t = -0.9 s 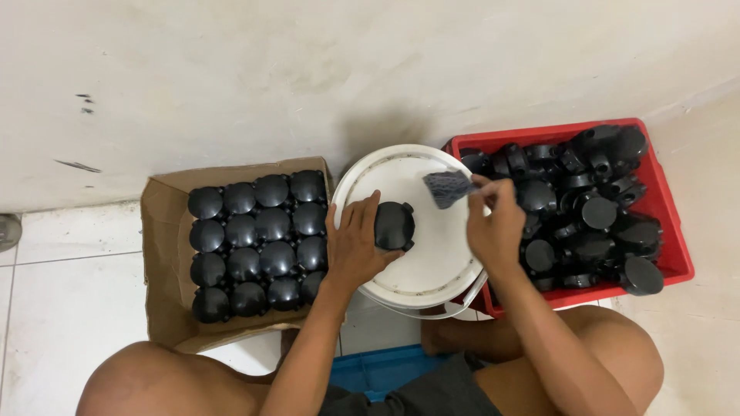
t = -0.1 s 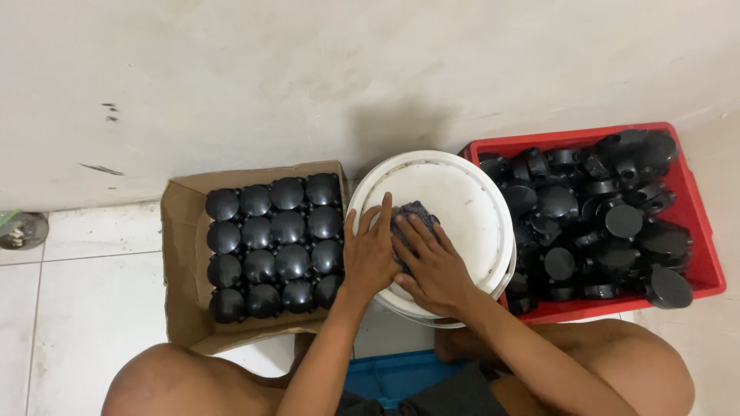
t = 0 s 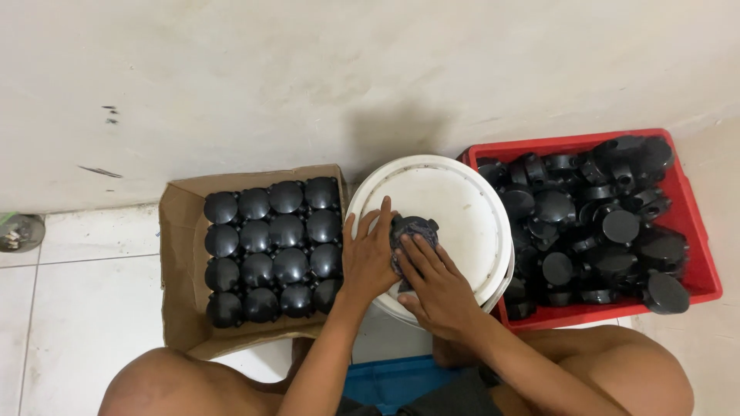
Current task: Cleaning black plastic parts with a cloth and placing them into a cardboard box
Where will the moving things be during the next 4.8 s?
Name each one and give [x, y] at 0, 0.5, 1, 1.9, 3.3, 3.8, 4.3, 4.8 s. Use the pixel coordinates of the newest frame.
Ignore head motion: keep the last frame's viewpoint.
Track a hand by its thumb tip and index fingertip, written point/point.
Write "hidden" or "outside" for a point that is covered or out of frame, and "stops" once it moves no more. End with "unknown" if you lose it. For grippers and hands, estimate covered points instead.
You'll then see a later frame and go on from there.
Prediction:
dark gray cloth: [414, 237] [415, 233] [414, 225] [404, 228] [430, 226] [414, 227] [418, 223] [419, 234]
left hand: [405, 251]/[387, 199] [392, 254]/[388, 199] [393, 250]/[386, 201] [400, 250]/[385, 201] [418, 258]/[392, 202] [400, 252]/[391, 203] [398, 250]/[389, 202] [404, 251]/[389, 203]
right hand: [394, 297]/[394, 253] [389, 290]/[391, 245] [381, 275]/[385, 231] [391, 249]/[402, 213] [417, 247]/[433, 214] [394, 255]/[396, 217] [398, 246]/[408, 209] [406, 257]/[421, 221]

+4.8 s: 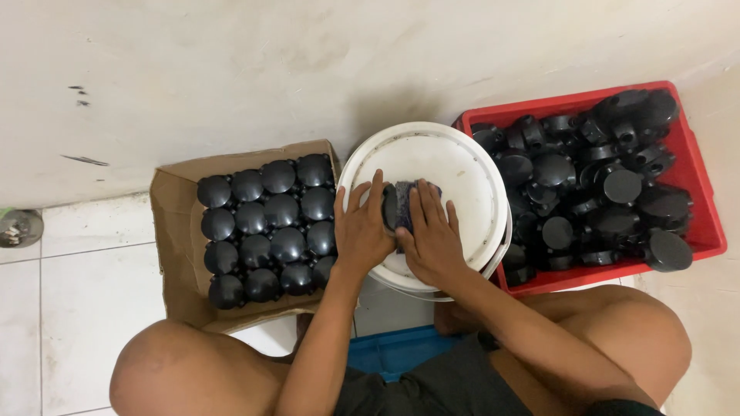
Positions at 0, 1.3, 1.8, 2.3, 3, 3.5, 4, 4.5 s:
dark gray cloth: [410, 203] [408, 195] [405, 194] [411, 198] [411, 189] [414, 184] [430, 194] [443, 201]
round black plastic part: [397, 208] [399, 204] [396, 203] [401, 206] [400, 203] [401, 202] [411, 200] [415, 201]
left hand: [396, 222]/[378, 173] [392, 222]/[375, 171] [398, 224]/[374, 171] [404, 232]/[387, 178] [394, 224]/[383, 178] [400, 223]/[386, 176] [409, 230]/[396, 177] [415, 229]/[407, 181]
right hand: [398, 227]/[412, 190] [389, 227]/[395, 189] [387, 229]/[387, 190] [390, 241]/[399, 198] [394, 221]/[392, 187] [397, 219]/[400, 183] [417, 214]/[435, 185] [430, 200]/[436, 192]

